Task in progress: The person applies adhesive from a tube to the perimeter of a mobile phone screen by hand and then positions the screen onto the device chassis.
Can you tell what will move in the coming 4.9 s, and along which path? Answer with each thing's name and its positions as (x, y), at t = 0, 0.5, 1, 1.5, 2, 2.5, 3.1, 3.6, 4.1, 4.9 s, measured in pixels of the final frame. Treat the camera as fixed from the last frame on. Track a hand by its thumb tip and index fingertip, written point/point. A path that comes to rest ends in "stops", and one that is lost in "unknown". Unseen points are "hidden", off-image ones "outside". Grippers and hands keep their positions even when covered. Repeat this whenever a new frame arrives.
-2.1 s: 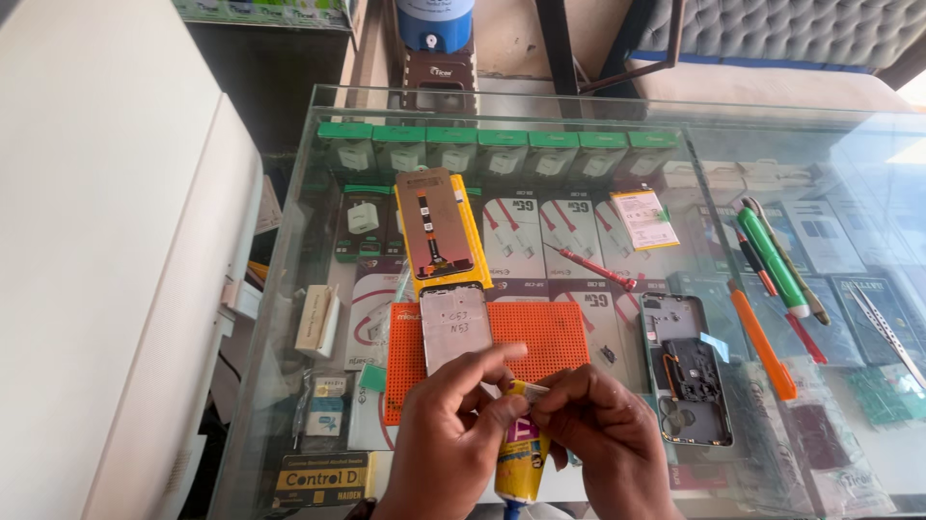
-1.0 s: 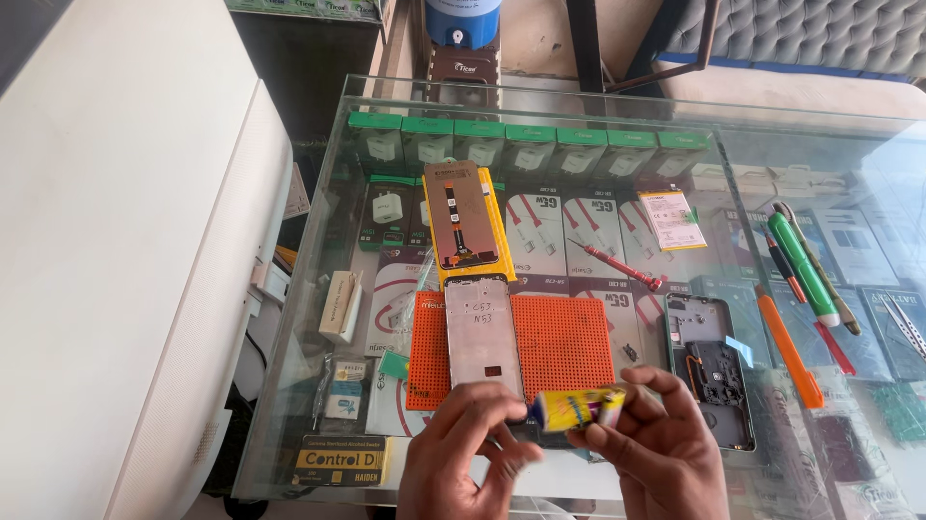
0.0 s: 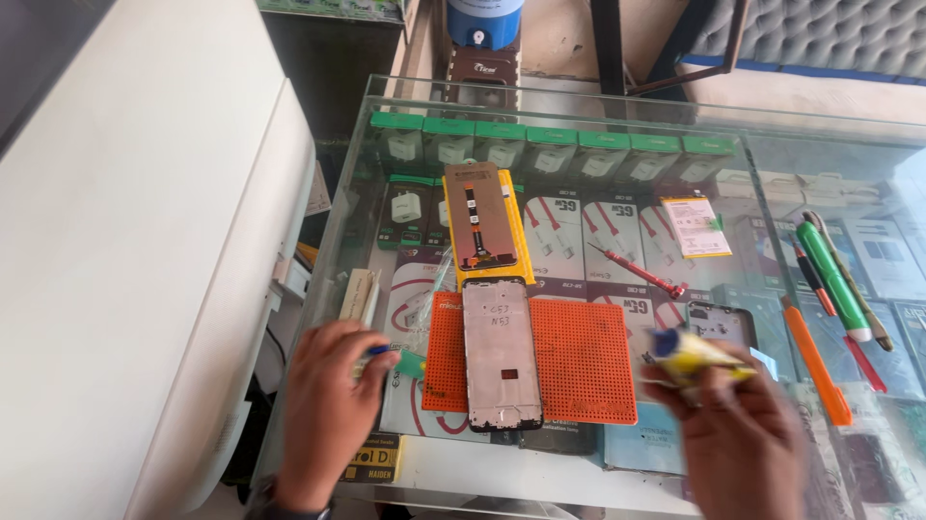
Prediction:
yellow glue tube: (697, 357) (588, 349) (558, 345) (579, 348) (571, 366) (613, 371) (624, 360) stops
blue glue tube cap: (379, 350) (387, 356) (395, 363) (403, 370) stops
silver phone frame with black rim: (501, 354) (501, 354) (503, 354) (518, 360) (506, 383) (514, 400) (551, 424) (546, 431) (549, 429) (553, 427)
left hand: (396, 354)/(381, 348) (441, 361)/(423, 327) (488, 356)/(467, 317) (501, 381)/(485, 304) (452, 334)/(511, 315) (449, 334)/(539, 313) (479, 358)/(558, 295) (479, 371)/(551, 295) (484, 370)/(556, 296) (490, 371)/(558, 293)
right hand: (718, 372)/(702, 343) (609, 355)/(595, 336) (578, 350)/(567, 330) (599, 357)/(584, 335) (595, 374)/(577, 346) (636, 383)/(634, 351) (628, 378)/(661, 357) (624, 384)/(658, 369) stops

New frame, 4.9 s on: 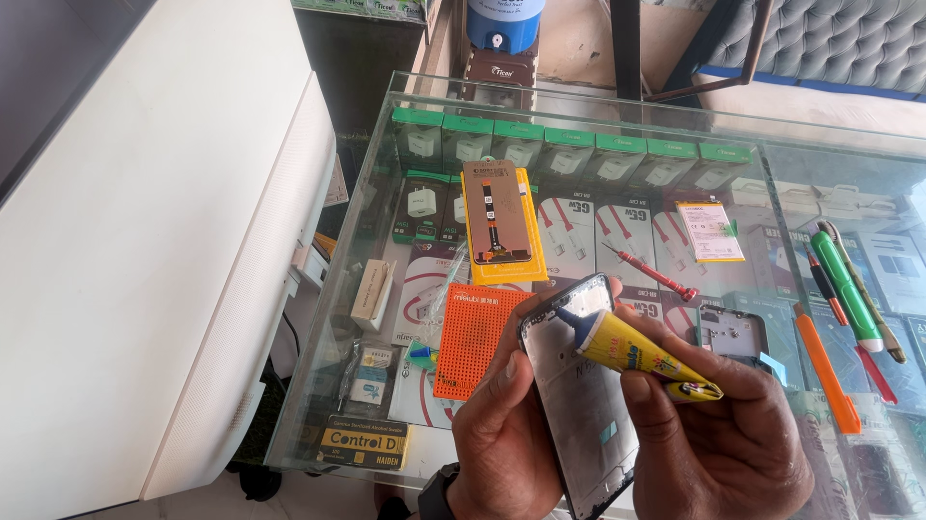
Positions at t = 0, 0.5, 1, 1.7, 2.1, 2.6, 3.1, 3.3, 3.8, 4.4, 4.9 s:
yellow glue tube: (632, 351) (626, 354) (625, 354) (616, 357) (613, 360) (609, 361) (606, 362) (606, 362) (605, 364) stops
right hand: (639, 370)/(668, 356) (632, 372)/(663, 358) (632, 375)/(660, 361) (622, 379)/(654, 358) (618, 378)/(647, 357) (617, 382)/(646, 358) (613, 385)/(641, 361) (614, 382)/(641, 362) (610, 384)/(639, 364) (611, 389)/(640, 365) (610, 392)/(639, 369)

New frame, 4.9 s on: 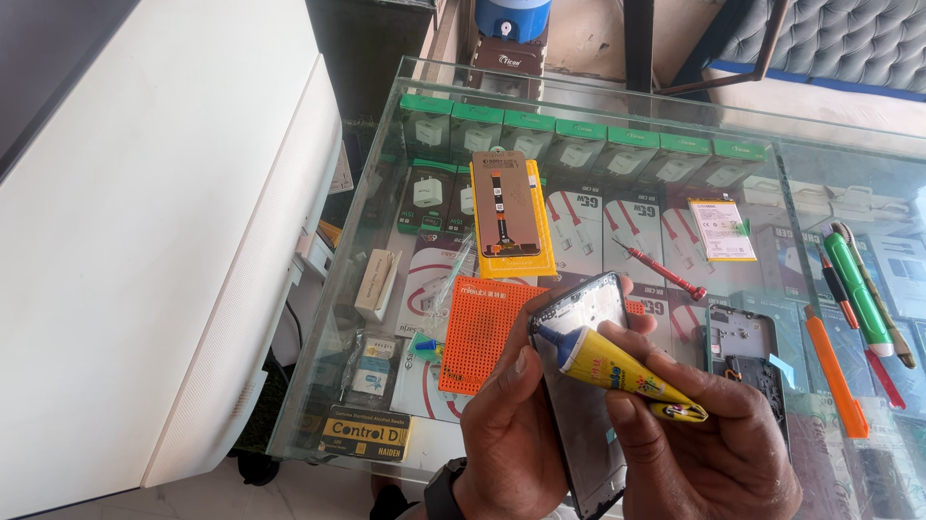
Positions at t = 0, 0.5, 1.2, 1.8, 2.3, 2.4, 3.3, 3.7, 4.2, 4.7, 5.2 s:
yellow glue tube: (615, 370) (612, 372) (614, 377) (614, 384) (614, 387) (614, 386) (610, 394) (607, 398) (604, 400) stops
silver phone frame with black rim: (586, 394) (585, 394) (585, 391) (580, 388) (581, 389) (581, 389) (578, 385) (575, 383) (570, 379) stops
left hand: (513, 347)/(590, 284) (511, 344)/(586, 283) (511, 341)/(587, 283) (507, 336)/(585, 275) (506, 334)/(596, 278) (504, 336)/(594, 276) (501, 335)/(584, 271) (499, 332)/(575, 269) (492, 328)/(568, 264) stops
right hand: (621, 392)/(652, 369) (621, 397)/(650, 378) (621, 399)/(651, 379) (620, 409)/(651, 387) (627, 410)/(657, 389) (625, 410)/(655, 389) (622, 422)/(650, 390) (622, 424)/(651, 396) (619, 427)/(646, 400) stops

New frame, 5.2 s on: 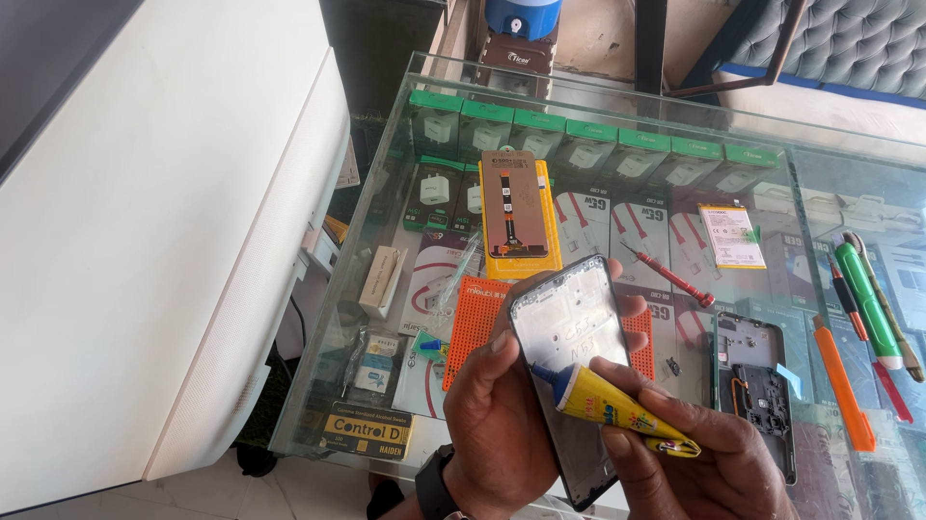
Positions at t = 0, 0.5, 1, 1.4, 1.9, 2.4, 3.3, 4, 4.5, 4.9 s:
yellow glue tube: (608, 406) (604, 407) (604, 411) (603, 413) (601, 416) stops
silver phone frame with black rim: (574, 380) (569, 377) (568, 375) (566, 372) (561, 366) (558, 362) (552, 355) (547, 350) stops
left hand: (495, 326)/(576, 264) (491, 325)/(582, 264) (489, 325)/(577, 269) (484, 323)/(578, 259) (481, 316)/(572, 257) (476, 313)/(562, 246) (471, 304)/(554, 234) (468, 303)/(544, 224) (466, 302)/(538, 224) (464, 301)/(535, 222)
right hand: (621, 434)/(650, 404) (618, 435)/(645, 405) (615, 438)/(645, 412) (615, 438)/(643, 412) (614, 441)/(641, 415) stops

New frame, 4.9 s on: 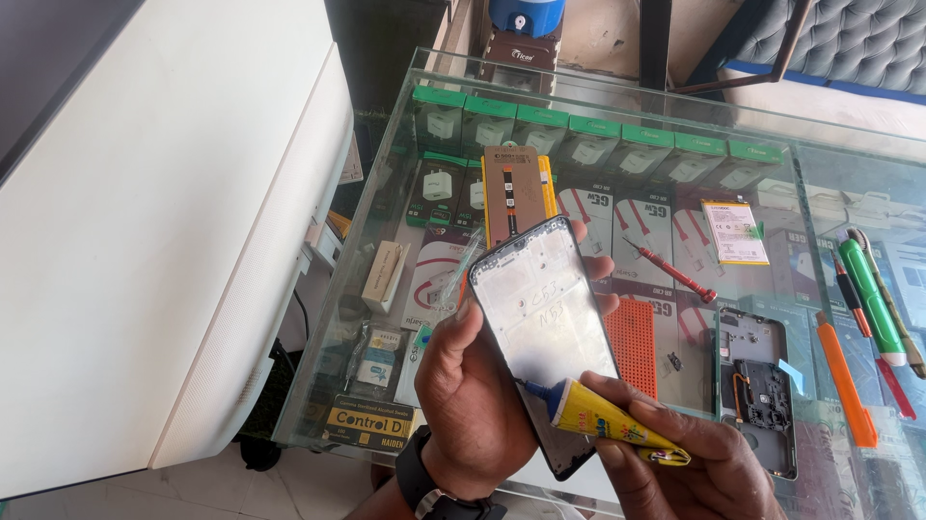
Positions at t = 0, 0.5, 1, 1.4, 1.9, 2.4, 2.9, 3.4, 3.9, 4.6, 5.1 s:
yellow glue tube: (602, 417) (597, 419) (593, 421) (591, 421) (589, 423) (589, 426) (586, 430) stops
silver phone frame with black rim: (547, 345) (546, 343) (536, 335) (529, 328) (521, 322) (512, 316) (500, 310) (495, 306) (495, 308) (489, 306) (486, 303)
left hand: (467, 296)/(538, 217) (461, 293)/(545, 222) (450, 288)/(534, 211) (439, 283)/(529, 206) (428, 276)/(527, 204) (418, 276)/(508, 203) (404, 271)/(493, 193) (396, 270)/(493, 188) (399, 271)/(496, 189) (390, 270)/(485, 187) (387, 268)/(482, 185)
right hand: (615, 442)/(638, 411) (609, 442)/(632, 415) (601, 444)/(624, 416) (603, 447)/(627, 419) (599, 445)/(621, 418) (599, 449)/(620, 421) (593, 454)/(615, 423) stops

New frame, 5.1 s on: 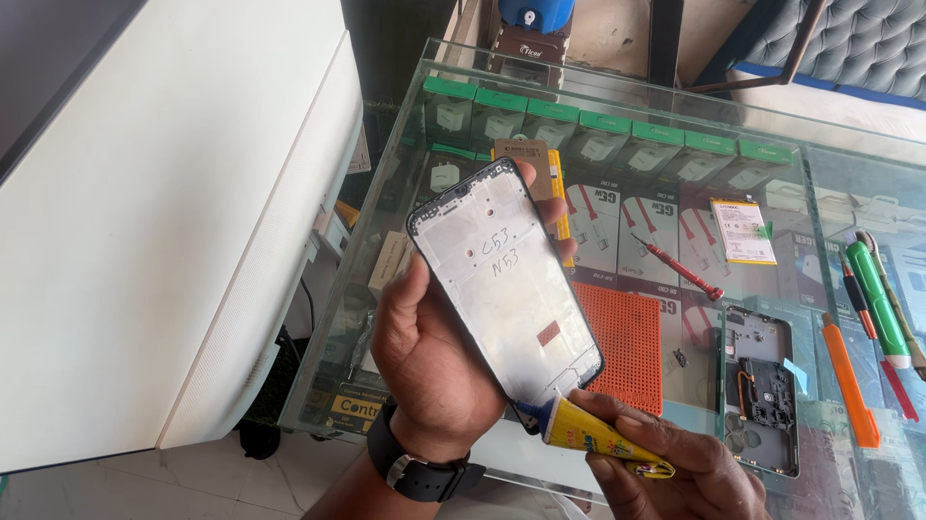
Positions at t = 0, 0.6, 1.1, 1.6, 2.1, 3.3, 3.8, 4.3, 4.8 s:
yellow glue tube: (592, 432) (593, 437) (593, 441) (596, 445) (596, 445) (595, 447) (593, 428) (592, 420) (598, 412)
left hand: (409, 254)/(503, 176) (411, 255)/(504, 176) (405, 254)/(497, 174) (408, 256)/(503, 177) (407, 255)/(501, 178) (402, 252)/(488, 167) (430, 255)/(505, 171) (436, 254)/(503, 173) (438, 253)/(502, 168)
right hand: (602, 450)/(624, 421) (602, 453)/(625, 425) (600, 454)/(625, 426) (604, 459)/(626, 429) (605, 459)/(629, 430) (607, 463)/(624, 428) (601, 446)/(614, 405) (609, 436)/(612, 400) (618, 430)/(621, 394)

